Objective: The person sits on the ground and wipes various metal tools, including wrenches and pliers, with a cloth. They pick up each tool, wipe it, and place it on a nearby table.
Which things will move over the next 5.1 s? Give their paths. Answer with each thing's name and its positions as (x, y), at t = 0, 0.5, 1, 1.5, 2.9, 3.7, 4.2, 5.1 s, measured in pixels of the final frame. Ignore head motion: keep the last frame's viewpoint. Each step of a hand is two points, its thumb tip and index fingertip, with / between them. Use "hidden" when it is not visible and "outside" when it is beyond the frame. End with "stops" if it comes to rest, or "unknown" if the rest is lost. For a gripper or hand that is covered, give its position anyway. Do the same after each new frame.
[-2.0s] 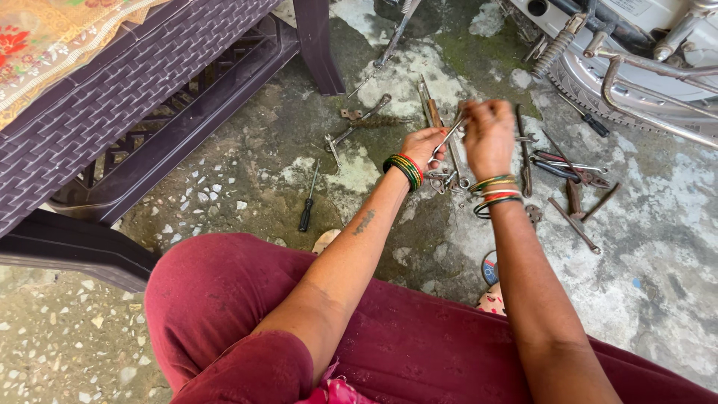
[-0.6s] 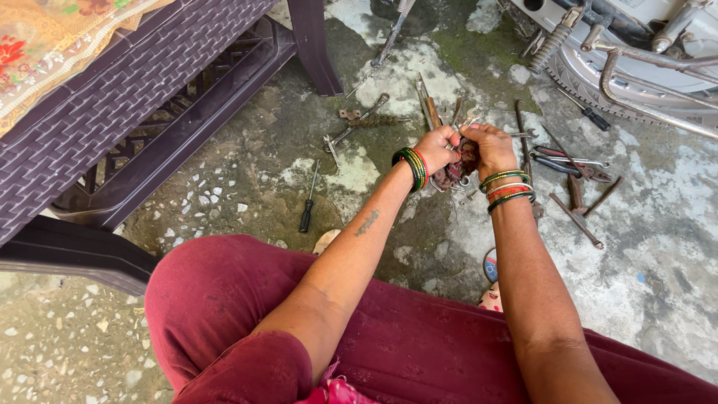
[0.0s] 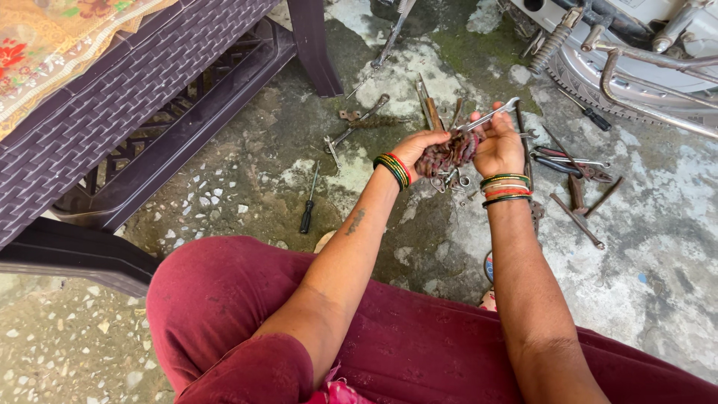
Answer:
maroon patterned cloth: (447, 154) (449, 136) (457, 137) (436, 119) (446, 115) (423, 96) (399, 84) (361, 110)
silver open-ended wrench: (489, 116) (480, 124) (457, 129) (434, 133) (446, 112) (432, 104) (410, 90) (369, 118)
left hand: (447, 133)/(451, 137) (449, 127)/(450, 121) (460, 114)/(457, 108) (435, 112)/(426, 99) (441, 95)/(440, 88) (417, 85)/(411, 85) (370, 75)/(383, 70) (351, 99)/(321, 99)
right hand: (498, 113)/(496, 106) (495, 117)/(488, 110) (469, 128)/(462, 119) (448, 144)/(445, 141) (440, 141)/(447, 136) (443, 108)/(438, 115) (426, 99)/(421, 102) (389, 128)/(384, 133)

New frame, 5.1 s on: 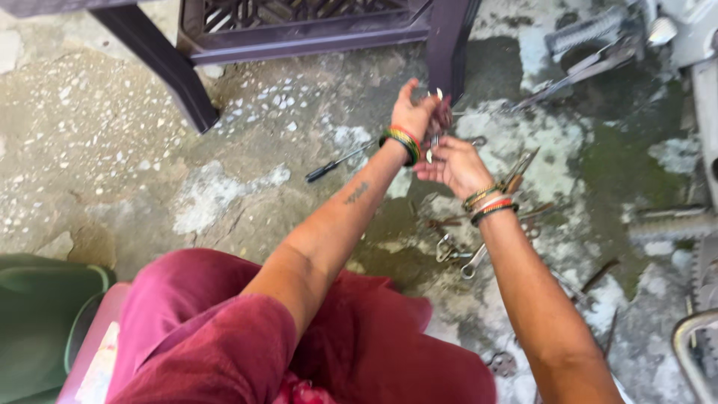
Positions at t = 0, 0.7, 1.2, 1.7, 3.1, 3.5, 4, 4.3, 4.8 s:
maroon patterned cloth: (441, 117) (329, 110) (341, 136) (347, 133) (355, 125) (316, 141) (326, 138) (325, 133) (322, 160)
silver open-ended wrench: (434, 126) (318, 122) (330, 127) (334, 131) (328, 119) (326, 119) (317, 130) (328, 130) (311, 133)
left hand: (436, 99)/(419, 82) (315, 92)/(295, 84) (333, 118)/(329, 109) (335, 116)/(338, 108) (314, 112)/(319, 116) (329, 112)/(329, 116) (303, 115)/(311, 114) (324, 116)/(334, 114) (302, 105)/(327, 116)
right hand: (436, 146)/(430, 147) (321, 143)/(318, 147) (325, 147)/(318, 147) (331, 153)/(326, 156) (392, 119)/(382, 104) (308, 146)/(319, 122) (338, 130)/(344, 109) (330, 121)/(331, 98) (319, 141)/(310, 128)

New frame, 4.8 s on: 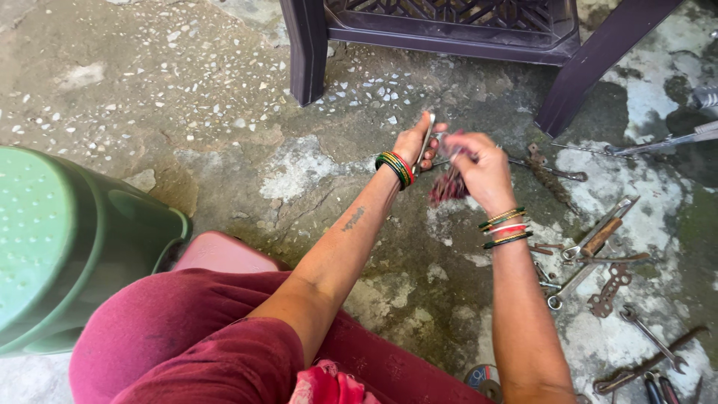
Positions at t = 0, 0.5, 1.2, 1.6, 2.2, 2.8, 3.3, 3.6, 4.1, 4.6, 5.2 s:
maroon patterned cloth: (451, 176) (445, 162) (439, 172) (442, 175) (458, 125) (478, 130) (487, 129) (475, 165) (469, 142) (451, 168) (433, 188)
silver open-ended wrench: (425, 143) (429, 144) (429, 138) (430, 136) (442, 141) (453, 147) (468, 141) (457, 144) (439, 150) (426, 155) (443, 84)
left hand: (425, 113)/(446, 129) (425, 111)/(442, 140) (431, 101)/(455, 120) (428, 98)/(455, 114) (454, 116)/(461, 115) (461, 127)/(467, 122) (466, 143)/(472, 134) (457, 148)/(460, 135) (452, 141)/(458, 134) (431, 141)/(436, 136) (442, 59)/(448, 56)
right hand: (453, 156)/(447, 141) (454, 144)/(448, 125) (440, 160)/(433, 141) (441, 161)/(436, 145) (449, 147)/(456, 119) (481, 148)/(480, 130) (487, 152)/(482, 139) (490, 153)/(498, 142) (480, 152)/(468, 142) (455, 166)/(447, 161) (444, 95)/(442, 83)

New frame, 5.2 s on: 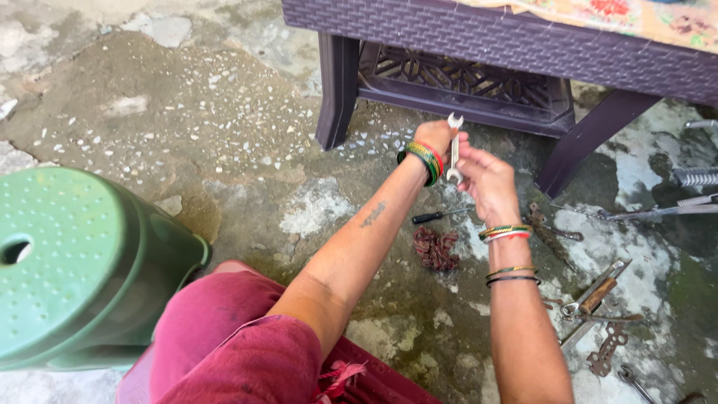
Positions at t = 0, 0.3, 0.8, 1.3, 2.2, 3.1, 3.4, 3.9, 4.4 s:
silver open-ended wrench: (454, 149) (469, 73) outside outside outside outside outside hidden hidden
left hand: (455, 129)/(460, 127) (472, 47)/(472, 63) outside outside outside outside outside outside unknown
right hand: (460, 162)/(458, 151) (471, 85)/(470, 74) outside outside outside outside outside outside outside

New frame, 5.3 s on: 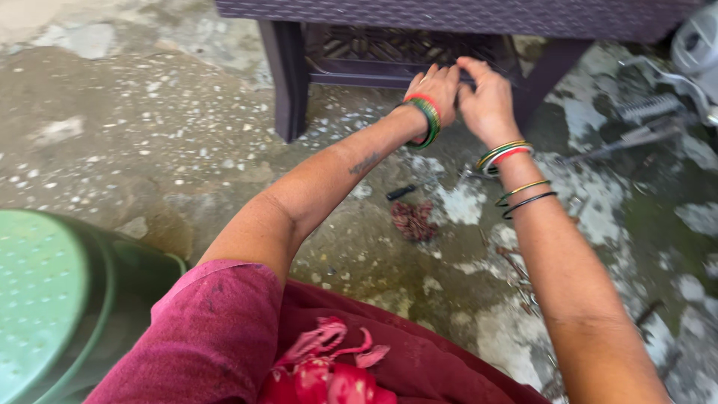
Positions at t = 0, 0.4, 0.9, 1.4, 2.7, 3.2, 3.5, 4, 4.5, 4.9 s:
maroon patterned cloth: (413, 220) (413, 220) (413, 220) hidden (468, 199) (488, 177) (492, 175) (508, 186) (504, 185) (513, 170)
small silver wrench: (463, 176) (463, 176) (463, 176) (463, 176) (459, 168) (473, 200) (479, 197) (487, 191) (486, 177) (489, 178)
left hand: (452, 99)/(454, 71) (462, 161)/(460, 134) (440, 205)/(441, 185) (427, 206)/(430, 190) (450, 177)/(447, 169) (473, 199)/(476, 192) (480, 197)/(485, 190) (479, 198)/(486, 190) (485, 177)/(487, 178) (487, 175)/(495, 178)
right hand: (463, 85)/(461, 61) (470, 154)/(470, 133) (448, 203)/(451, 186) (407, 234)/(422, 208) (471, 204)/(469, 189) (490, 186)/(491, 170) (498, 186)/(497, 169) (514, 183)/(517, 170) (510, 184)/(516, 168) (519, 177)/(523, 160)

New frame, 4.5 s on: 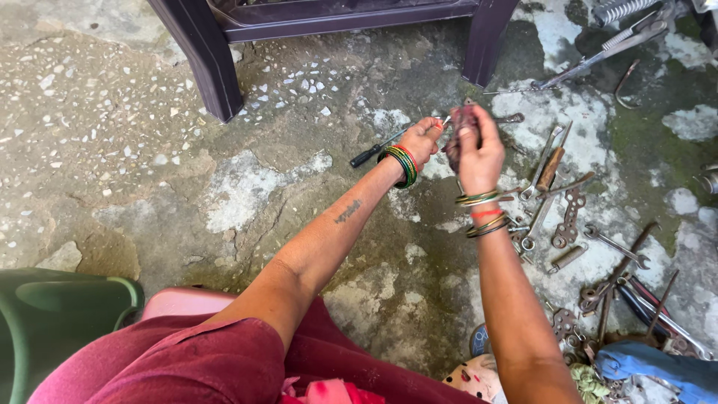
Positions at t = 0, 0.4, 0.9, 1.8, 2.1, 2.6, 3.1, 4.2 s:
maroon patterned cloth: (462, 132) (470, 113) (465, 112) (434, 159) (433, 136) (432, 138) (429, 141) (456, 99)
small silver wrench: (442, 126) (444, 126) (438, 131) (422, 116) (437, 123) (439, 124) (437, 122) (443, 126)
left hand: (441, 126)/(445, 125) (442, 123)/(453, 124) (442, 120)/(453, 116) (422, 101)/(438, 96) (435, 113)/(445, 102) (437, 114)/(452, 100) (435, 115)/(443, 102) (440, 114)/(446, 107)
right hand: (465, 131)/(470, 111) (474, 121)/(476, 100) (465, 118)/(471, 96) (443, 157)/(432, 141) (444, 145)/(440, 128) (445, 144)/(442, 127) (441, 150)/(439, 130) (461, 110)/(459, 94)

